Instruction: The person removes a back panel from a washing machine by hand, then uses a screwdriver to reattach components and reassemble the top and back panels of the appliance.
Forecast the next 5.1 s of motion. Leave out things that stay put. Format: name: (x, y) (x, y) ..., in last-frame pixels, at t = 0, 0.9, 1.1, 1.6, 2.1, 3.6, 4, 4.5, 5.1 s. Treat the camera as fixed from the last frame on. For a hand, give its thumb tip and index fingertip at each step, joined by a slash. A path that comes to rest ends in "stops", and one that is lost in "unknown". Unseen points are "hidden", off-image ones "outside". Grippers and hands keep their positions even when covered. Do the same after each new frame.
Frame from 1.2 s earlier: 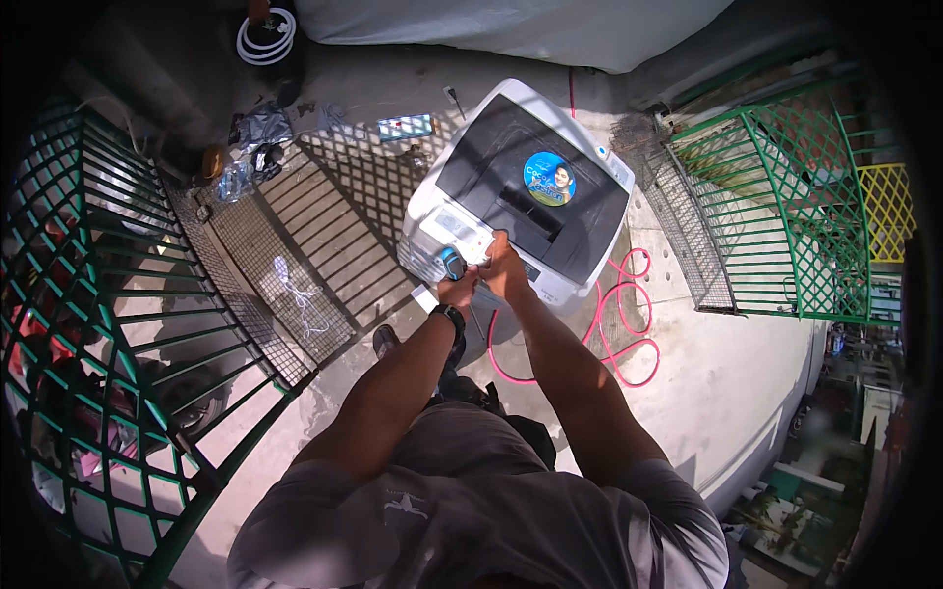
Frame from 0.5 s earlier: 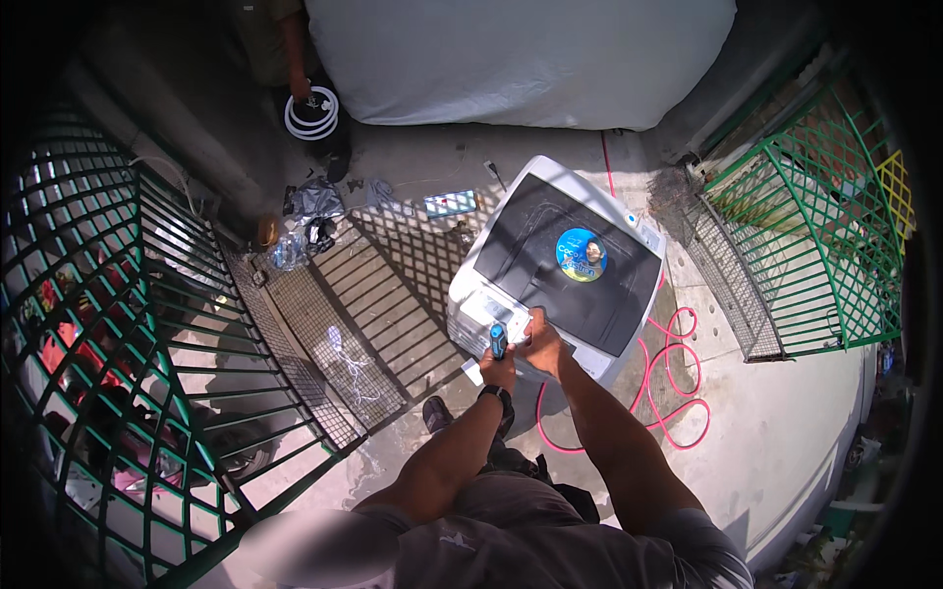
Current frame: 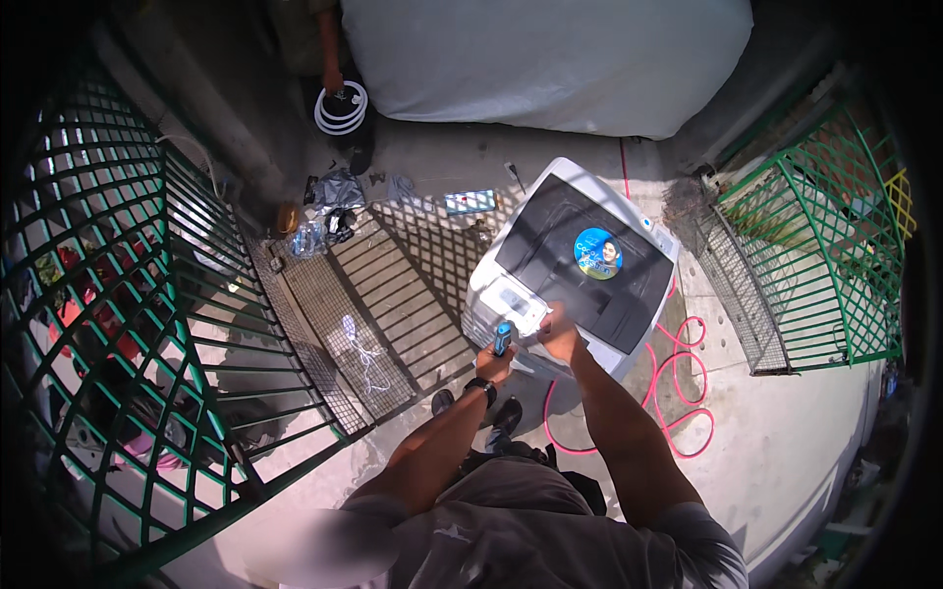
blue cordless screwdriver: (502, 337) (397, 410) (397, 400) (384, 403) (384, 410) (386, 416) (373, 393) (378, 336) (563, 170)
left hand: (512, 350)/(507, 352) (410, 426)/(403, 427) (401, 415)/(392, 415) (389, 420)/(382, 420) (390, 427)/(383, 423) (389, 431)/(381, 425) (376, 408)/(370, 406) (389, 346)/(382, 355) (566, 178)/(555, 172)
right hand: (538, 333)/(547, 308) (575, 426)/(585, 420) (559, 414)/(568, 408) (564, 447)/(568, 447) (561, 426)/(564, 425) (553, 438)/(552, 437) (558, 436)/(558, 438) (625, 386)/(616, 389) (631, 389)/(619, 387)

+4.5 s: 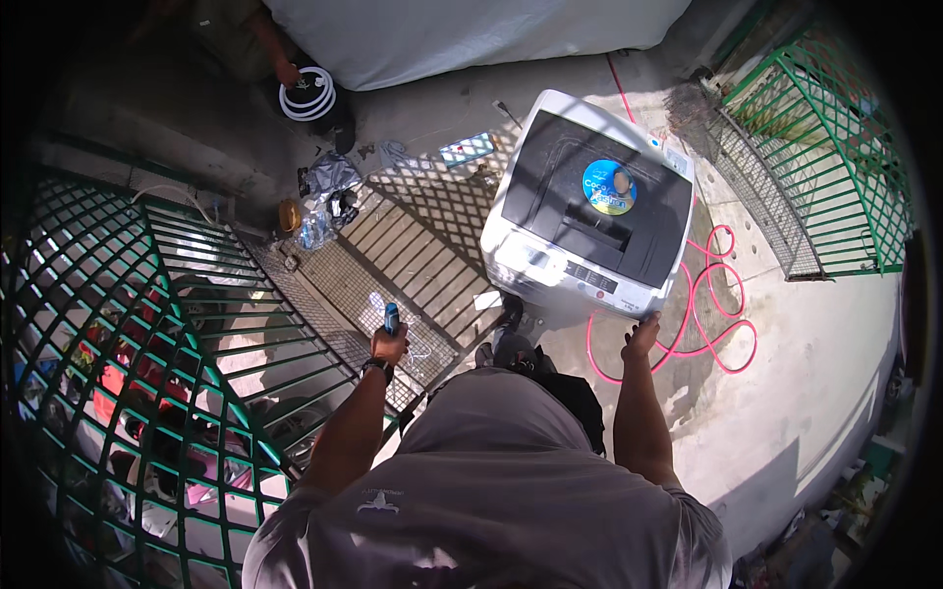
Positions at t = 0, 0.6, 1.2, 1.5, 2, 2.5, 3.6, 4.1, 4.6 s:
white top-load washing machine with dark lid: (591, 209) (593, 203) (587, 208) (583, 195) (556, 178) (543, 172) (556, 172) stops
blue cordless screwdriver: (390, 318) (537, 94) (536, 89) (506, 84) (460, 84) (441, 85) (389, 340) (414, 411) (449, 514)
left hand: (404, 325)/(401, 335) (543, 103)/(529, 98) (561, 95)/(550, 102) (522, 88)/(513, 97) (482, 87)/(476, 94) (468, 85)/(461, 93) (404, 334)/(401, 344) (432, 409)/(429, 415) (462, 497)/(459, 502)
right hand: (654, 312)/(646, 315) (661, 315)/(649, 312) (679, 320)/(666, 312) (680, 292)/(667, 284) (676, 246)/(659, 250) (670, 233)/(655, 242) (580, 320)/(585, 324) (543, 341)/(545, 337) (562, 377)/(566, 370)

